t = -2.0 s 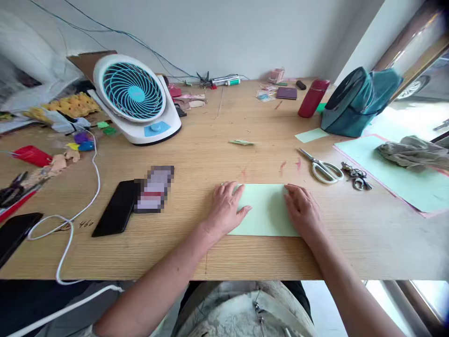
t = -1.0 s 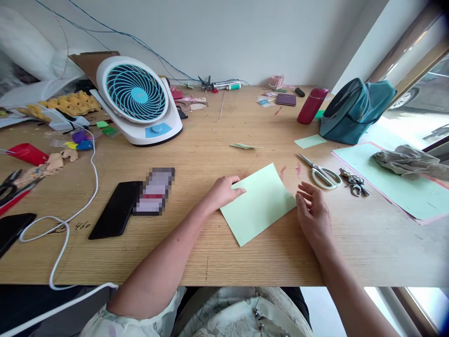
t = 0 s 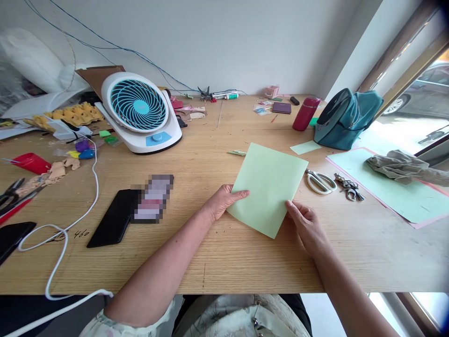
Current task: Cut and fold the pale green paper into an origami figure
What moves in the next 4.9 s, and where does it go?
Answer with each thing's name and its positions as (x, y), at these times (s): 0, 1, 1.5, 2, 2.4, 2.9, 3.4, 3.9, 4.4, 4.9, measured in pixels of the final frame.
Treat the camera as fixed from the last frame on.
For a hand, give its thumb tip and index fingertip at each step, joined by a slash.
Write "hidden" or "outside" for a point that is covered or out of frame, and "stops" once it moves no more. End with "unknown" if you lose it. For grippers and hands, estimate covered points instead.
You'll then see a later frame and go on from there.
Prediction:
folded pale green paper: (268, 188) (243, 212) stops
left hand: (252, 192)/(253, 192) (253, 204)/(257, 196) (262, 211)/(263, 197) (262, 210)/(263, 192) (262, 209)/(262, 192) (262, 210)/(261, 191) (262, 210)/(262, 191) (270, 230)/(269, 225) stops
right hand: (286, 203)/(275, 206) (266, 219)/(254, 209) (268, 214)/(260, 204) (264, 213)/(261, 200) (266, 214)/(260, 206) (273, 230)/(266, 220) (285, 257)/(274, 241) (277, 215)/(265, 204) (271, 207)/(262, 199) (263, 194)/(256, 186)

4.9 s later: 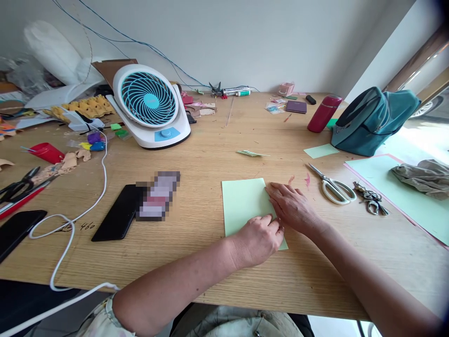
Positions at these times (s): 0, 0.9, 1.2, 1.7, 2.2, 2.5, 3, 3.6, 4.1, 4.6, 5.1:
folded pale green paper: (252, 214) (252, 214) (252, 213) (260, 199) (264, 189) (252, 179) (241, 170) (226, 162) (217, 158) stops
white-handled scissors: (332, 185) (332, 185) (332, 185) (332, 185) (332, 185) (328, 180) (327, 184) (292, 180) (289, 196) stops
left hand: (276, 238)/(279, 232) (278, 237)/(278, 233) (278, 239)/(282, 234) (248, 184)/(234, 161) (257, 188)/(257, 188) (245, 179)/(247, 177) (230, 169)/(231, 168) (215, 163)/(219, 163) (208, 160)/(217, 160) (208, 162)/(210, 161) (209, 163)/(211, 161)
right hand: (272, 199)/(265, 190) (265, 186)/(262, 179) (264, 179)/(264, 174) (280, 174)/(281, 185) (297, 164)/(289, 175) (317, 176)/(317, 175) (326, 187)/(332, 190) (289, 179)/(280, 192) (295, 187)/(279, 210) (295, 189)/(281, 213) (293, 191)/(279, 212)

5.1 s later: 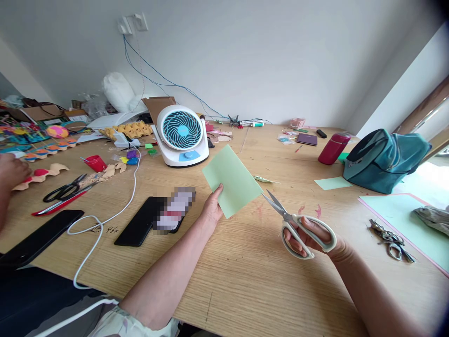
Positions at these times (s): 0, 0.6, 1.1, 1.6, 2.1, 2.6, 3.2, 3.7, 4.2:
folded pale green paper: (232, 181) (232, 181) (232, 181) (232, 181) (243, 186) (262, 194) (257, 199) (228, 187) (222, 188)
white-handled scissors: (296, 226) (296, 225) (296, 225) (297, 226) (291, 206) (298, 203) (289, 207) (265, 231) (261, 233)
left hand: (223, 184)/(225, 183) (223, 184)/(225, 183) (223, 184)/(224, 183) (223, 184)/(224, 183) (232, 187)/(233, 185) (237, 187)/(251, 190) (249, 199)/(259, 200) (225, 189)/(236, 184) (220, 189)/(230, 184)
right hand: (301, 220)/(287, 240) (300, 219)/(288, 239) (300, 218)/(288, 238) (301, 219)/(288, 239) (286, 212)/(278, 210) (284, 206)/(288, 206) (275, 209)/(278, 209) (271, 220)/(258, 240) (264, 221)/(256, 244)

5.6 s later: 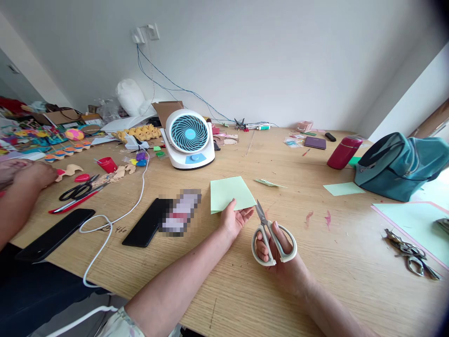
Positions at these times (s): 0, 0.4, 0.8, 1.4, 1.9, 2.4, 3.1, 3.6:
folded pale green paper: (231, 194) (232, 193) (231, 193) (234, 194) (234, 195) (237, 197) (238, 198) (249, 202)
white-handled scissors: (269, 234) (270, 233) (270, 234) (271, 233) (272, 233) (273, 233) (272, 234) (287, 256)
left hand: (236, 199)/(244, 198) (236, 199)/(243, 197) (237, 198)/(243, 195) (240, 200)/(249, 198) (242, 201)/(252, 199) (243, 203)/(255, 203) (245, 205)/(255, 203) (253, 211)/(265, 210)
right hand: (273, 221)/(259, 238) (277, 221)/(262, 239) (276, 222)/(263, 238) (279, 222)/(264, 236) (280, 221)/(263, 236) (279, 221)/(263, 235) (277, 224)/(262, 238) (293, 244)/(274, 260)

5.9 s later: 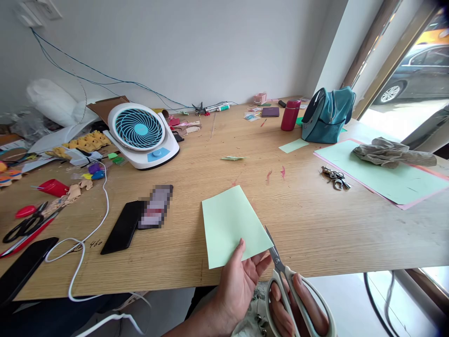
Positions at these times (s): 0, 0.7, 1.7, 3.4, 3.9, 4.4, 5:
folded pale green paper: (233, 225) (233, 225) (234, 227) hidden (234, 234) stops
white-handled scissors: (287, 283) (281, 275) (280, 272) (276, 268) (276, 267) (275, 266) (274, 263)
left hand: (244, 237)/(256, 233) (244, 239)/(264, 241) (245, 241)/(263, 243) unknown
right hand: (296, 276)/(275, 299) (288, 265)/(268, 290) (285, 260)/(266, 285) (281, 257)/(261, 278) (280, 257)/(262, 277) (278, 255)/(262, 280) (275, 254)/(273, 300)

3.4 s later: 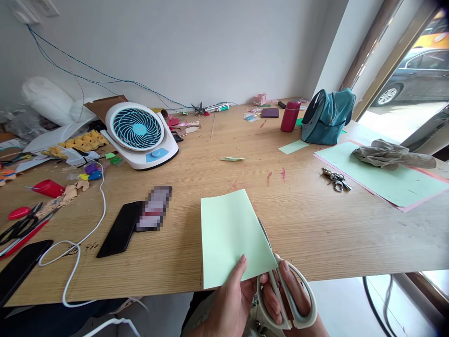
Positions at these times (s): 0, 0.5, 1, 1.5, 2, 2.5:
white-handled scissors: (278, 272) (277, 272) (277, 270) (275, 268) (274, 265) (274, 264)
right hand: (283, 261)/(262, 282) (282, 261)/(263, 282) (279, 259)/(263, 285) (277, 258)/(275, 306) (276, 259)/(275, 304) (274, 257)/(274, 301)

